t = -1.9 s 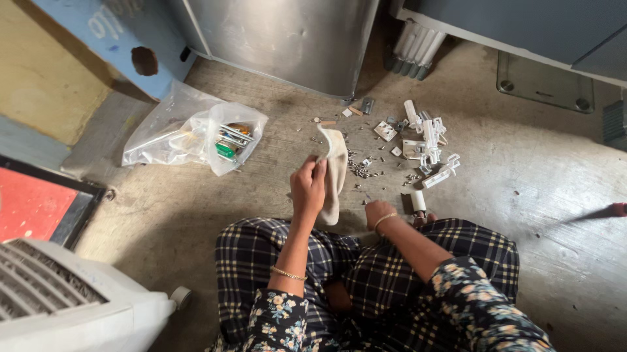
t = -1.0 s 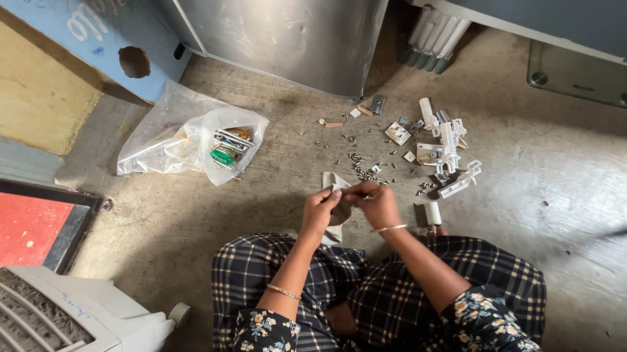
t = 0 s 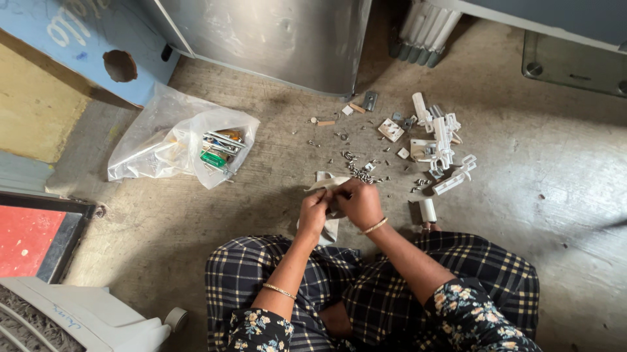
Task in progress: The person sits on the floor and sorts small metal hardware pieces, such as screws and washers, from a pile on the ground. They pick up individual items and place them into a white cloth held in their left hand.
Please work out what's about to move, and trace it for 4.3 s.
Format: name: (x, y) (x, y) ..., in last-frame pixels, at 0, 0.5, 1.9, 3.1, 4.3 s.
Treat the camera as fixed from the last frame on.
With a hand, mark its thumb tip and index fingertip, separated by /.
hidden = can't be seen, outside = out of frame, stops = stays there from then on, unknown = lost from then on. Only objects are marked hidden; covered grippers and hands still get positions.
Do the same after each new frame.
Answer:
left hand: (330, 189)/(339, 194) (331, 194)/(332, 194) (328, 189)/(334, 183) (334, 193)/(335, 190) (358, 215)/(360, 210)
right hand: (339, 195)/(337, 188) (342, 191)/(338, 185) (339, 191)/(335, 182) (337, 187)/(342, 185) (358, 170)/(359, 179)

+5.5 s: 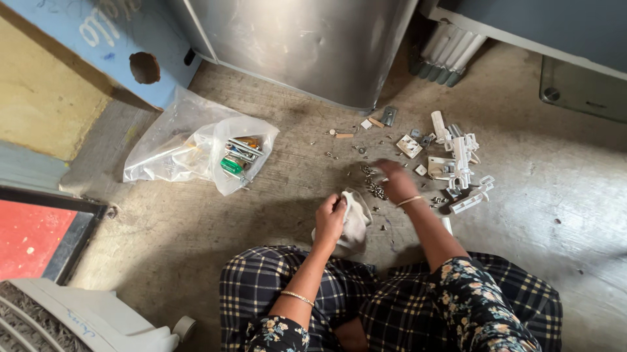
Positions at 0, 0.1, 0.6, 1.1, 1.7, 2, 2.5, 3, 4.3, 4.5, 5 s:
left hand: (344, 199)/(344, 204) (341, 199)/(343, 200) (331, 193)/(335, 194) (344, 199)/(347, 196) (348, 198)/(353, 195) (351, 200)/(354, 197) (350, 202)/(353, 194) (345, 203)/(346, 199) (331, 194)/(335, 189) stops
right hand: (381, 183)/(374, 168) (378, 188)/(364, 175) (378, 186)/(377, 181) (358, 201)/(356, 199) (356, 201)/(355, 197) (358, 199)/(358, 196) (359, 201)/(360, 190) (350, 199)/(350, 194) (380, 184)/(380, 178) (380, 186)/(378, 179) (375, 191)/(372, 189)

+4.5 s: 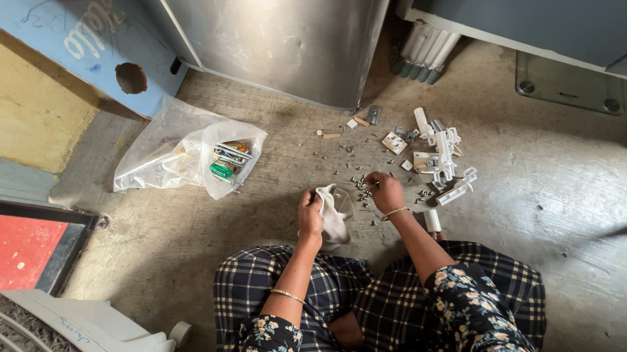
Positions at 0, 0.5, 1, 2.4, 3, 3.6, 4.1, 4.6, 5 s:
thin metal screw: hidden hidden (348, 189) (341, 192) (343, 193) (336, 190) stops
left hand: (319, 194)/(324, 190) (324, 196)/(328, 192) (334, 192)/(336, 190) (337, 195)/(340, 187) (339, 197)/(340, 187) (335, 194)/(336, 187) (333, 191)/(336, 184) (339, 196)/(337, 187) (332, 191)/(332, 188)
right hand: (368, 185)/(366, 179) (363, 191)/(361, 189) (340, 192)/(342, 185) (345, 197)/(344, 190) (345, 198)/(345, 191) (344, 203)/(336, 190) (342, 200)/(337, 188) (345, 198)/(340, 188) (342, 203)/(335, 188)

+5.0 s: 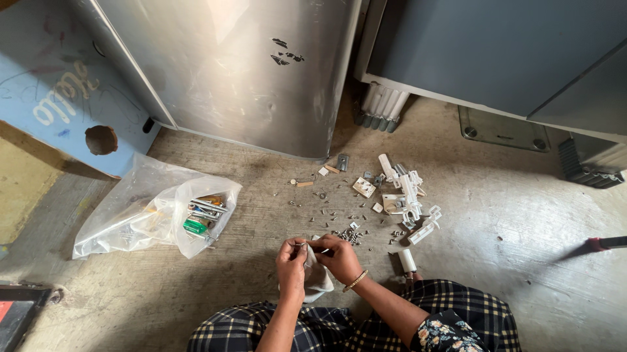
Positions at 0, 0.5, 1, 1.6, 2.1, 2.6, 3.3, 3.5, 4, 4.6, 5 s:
right hand: (317, 258)/(309, 243) (317, 256)/(312, 244) (319, 248)/(315, 240) (319, 252)/(313, 242) (319, 253)/(315, 246) (322, 258)/(318, 253) (320, 253)/(317, 246) stops

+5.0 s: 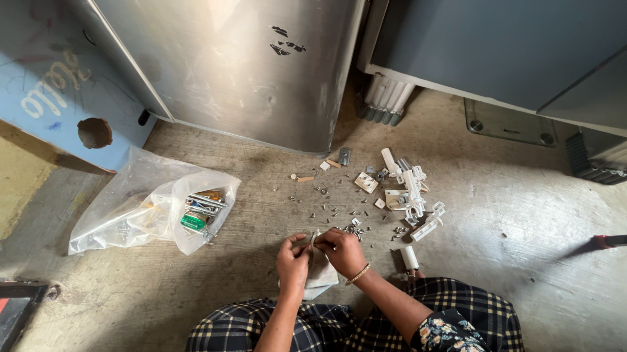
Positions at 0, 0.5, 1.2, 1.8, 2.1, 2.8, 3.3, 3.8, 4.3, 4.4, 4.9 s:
white cloth: (320, 271) (321, 271) (319, 272) (301, 265) (307, 274) (316, 266) (317, 265) (316, 269) (322, 265) stops
left hand: (310, 247)/(306, 235) (312, 245)/(304, 235) (311, 245)/(302, 233) (320, 263)/(324, 252) (337, 282)/(344, 288) (318, 261)/(317, 247) (302, 243)/(304, 237) (306, 247)/(308, 240) (305, 245)/(301, 231) (307, 246)/(301, 232) (312, 250)/(308, 240)
right hand: (320, 245)/(318, 241) (319, 245)/(319, 238) (319, 244)/(319, 238) (337, 225)/(339, 225) (274, 210)/(280, 209) (370, 222)/(365, 219) (358, 221)/(358, 218) (357, 228)/(352, 227) (351, 229)/(348, 228) stops

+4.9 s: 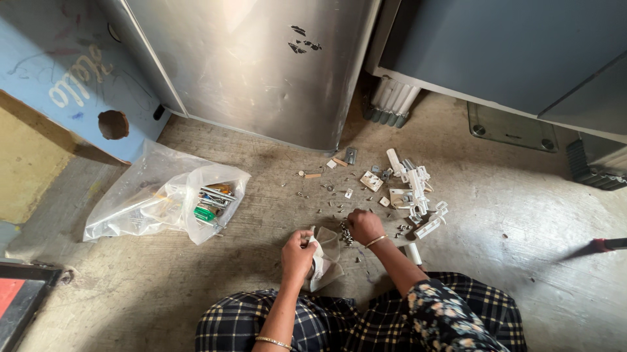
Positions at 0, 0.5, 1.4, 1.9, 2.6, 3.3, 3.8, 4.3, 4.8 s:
left hand: (315, 244)/(311, 235) (324, 242)/(326, 229) (318, 239)/(317, 226) (312, 241)/(308, 227) stops
right hand: (351, 225)/(349, 223) (328, 243)/(327, 237) (322, 238)/(325, 235) (318, 241)/(317, 236) (320, 240)/(321, 234) (320, 238)/(318, 231) (320, 238)/(318, 232) (322, 236)/(323, 231) (318, 240)/(317, 234)

